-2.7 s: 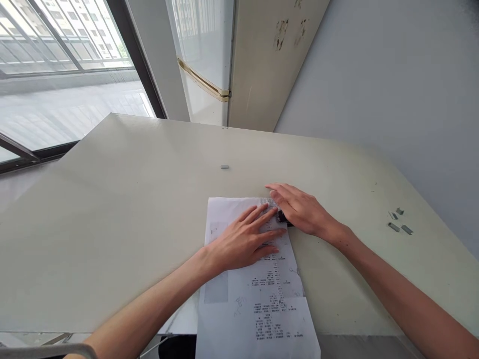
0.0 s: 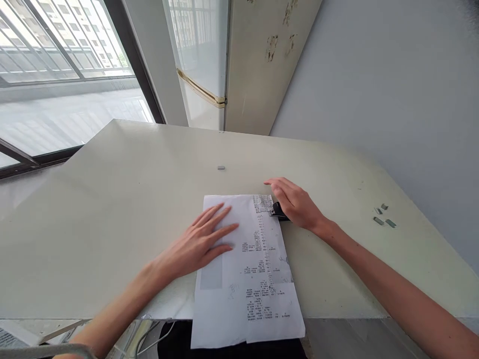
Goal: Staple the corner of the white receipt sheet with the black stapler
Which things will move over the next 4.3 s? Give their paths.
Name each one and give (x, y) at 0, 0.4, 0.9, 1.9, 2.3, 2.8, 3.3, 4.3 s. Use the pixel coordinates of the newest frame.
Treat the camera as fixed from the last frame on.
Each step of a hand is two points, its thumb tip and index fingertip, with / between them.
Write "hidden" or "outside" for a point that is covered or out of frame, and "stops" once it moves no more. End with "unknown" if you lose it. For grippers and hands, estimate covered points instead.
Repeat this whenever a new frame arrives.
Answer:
black stapler: (280, 211) (292, 211) (295, 201) (264, 177) (255, 174) stops
white receipt sheet: (244, 262) (242, 263) (236, 259) (227, 253) (226, 251) (229, 257) (278, 263) (329, 224)
left hand: (230, 250)/(241, 228) (205, 246)/(211, 220) (200, 235)/(205, 216) (207, 203)/(198, 197) (205, 200)/(194, 205) (205, 198)/(197, 199) (254, 195)/(244, 198) (270, 208)/(265, 201)
right hand: (275, 186)/(261, 186) (295, 216)/(290, 206) (301, 206)/(298, 197) (266, 181)/(265, 176) (258, 178)/(256, 172) (294, 193)/(285, 195) (319, 217)/(315, 216) (328, 199)/(336, 183)

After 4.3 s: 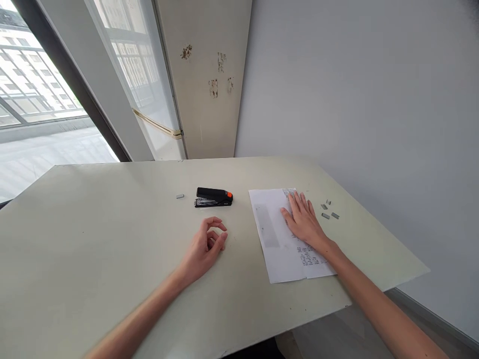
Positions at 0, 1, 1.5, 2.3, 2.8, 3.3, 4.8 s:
black stapler: (214, 197) (214, 197) (214, 197) (219, 217) (221, 222) (221, 226) (222, 226)
silver staple strip: (180, 196) (180, 196) (180, 196) (180, 196) (177, 206) (174, 218) (157, 211)
left hand: (224, 232)/(221, 226) (222, 237)/(222, 234) (203, 239)/(207, 240) (178, 215)/(179, 211) (180, 202)/(181, 203) (175, 214)/(178, 217) (157, 203)/(164, 214)

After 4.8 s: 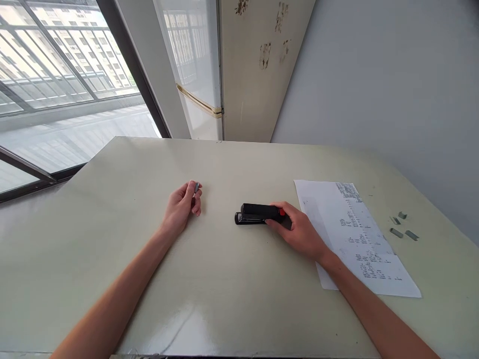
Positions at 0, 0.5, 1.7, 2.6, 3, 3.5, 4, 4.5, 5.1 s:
black stapler: (260, 214) (260, 214) (260, 214) (260, 214) (260, 214) (258, 215) (260, 215) (247, 251) (264, 283)
silver staple strip: (198, 187) (197, 187) (196, 184) (215, 201) stops
silver staple strip: hidden hidden hidden hidden hidden (225, 217) (224, 213) (213, 210) hidden
left hand: (198, 179)/(202, 191) (198, 179)/(200, 191) (195, 177)/(197, 188) (215, 202)/(214, 200) (215, 202)/(214, 203) (214, 202)/(214, 203) (212, 190)/(222, 195) (210, 204)/(219, 201) (218, 215)/(220, 216)
right hand: (268, 219)/(266, 211) (268, 219)/(267, 210) (268, 220)/(266, 211) (274, 213)/(266, 211) (282, 205)/(270, 202) (279, 206)/(272, 203) (263, 221)/(266, 216) (254, 244)/(251, 257) (274, 272)/(260, 284)

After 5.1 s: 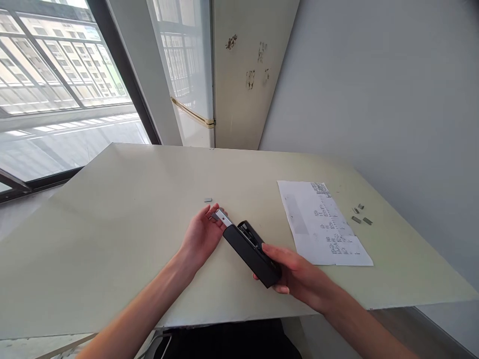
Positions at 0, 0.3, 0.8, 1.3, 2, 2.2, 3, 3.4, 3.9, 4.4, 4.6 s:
black stapler: (252, 253) (271, 233) (237, 218) (236, 212) (236, 212) (236, 212) (232, 201) (221, 186) (205, 171) stops
white receipt sheet: (317, 219) (317, 219) (317, 219) (317, 219) (317, 219) (317, 219) (317, 219) (317, 219) (317, 219) (304, 215) (305, 215)
left hand: (214, 207)/(216, 207) (220, 220)/(225, 213) (209, 225)/(214, 216) (241, 226)/(260, 237) (240, 229)/(245, 225) (237, 224)/(241, 217) (226, 206)/(220, 199) (216, 190)/(207, 189) (202, 177)/(192, 178) (196, 178)/(184, 165) (193, 188)/(188, 175)
right hand: (260, 243)/(249, 257) (275, 239)/(275, 231) (245, 223)/(242, 215) (246, 257)/(234, 248) (374, 218)/(374, 221) (375, 219)/(377, 220) (325, 230)/(319, 228) (321, 228)/(316, 228) (320, 227)/(316, 228) (327, 224)/(322, 226) (334, 217)/(329, 219)

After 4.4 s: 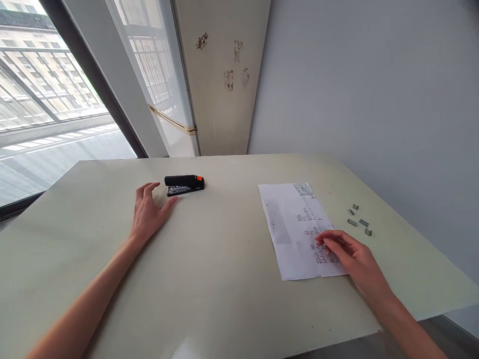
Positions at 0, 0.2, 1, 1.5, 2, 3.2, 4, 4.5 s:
white receipt sheet: (299, 227) (299, 227) (204, 258) (199, 253) (197, 249) (197, 254) stops
left hand: (176, 197)/(161, 184) (170, 212)/(163, 197) (187, 272)/(198, 247) (185, 229)/(189, 220) (184, 223)/(183, 217) (160, 217)/(152, 212) (161, 216)/(156, 213) (163, 215)/(159, 208)
right hand: (324, 238)/(319, 239) (330, 229)/(325, 230) (266, 219)/(264, 220) (261, 215)/(260, 218) (261, 214)/(260, 218) (264, 215)/(263, 218) (263, 217)/(261, 220) (261, 220)/(260, 224)

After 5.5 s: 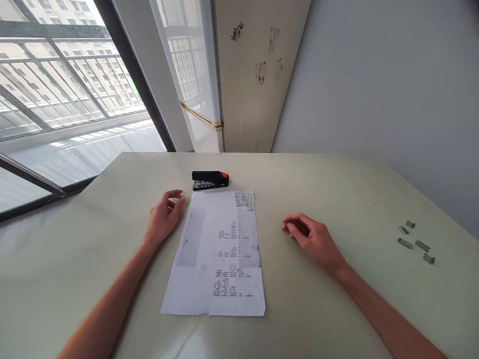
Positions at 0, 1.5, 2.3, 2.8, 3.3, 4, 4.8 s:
black stapler: (210, 179) (210, 179) (232, 182) (296, 217) (298, 226) stops
silver staple strip: (183, 196) (186, 196) (187, 199) (206, 207) (229, 217) stops
left hand: (184, 199)/(183, 194) (185, 203)/(186, 193) (186, 205)/(189, 195) (224, 227)/(231, 216) (225, 223)/(236, 208) (279, 233)/(276, 228) (278, 232)/(275, 227)
right hand: (287, 222)/(283, 226) (229, 189)/(221, 179) (233, 187)/(236, 181) (300, 224)/(299, 214) (301, 232)/(298, 223) (320, 214)/(303, 213) (309, 220)/(300, 215)

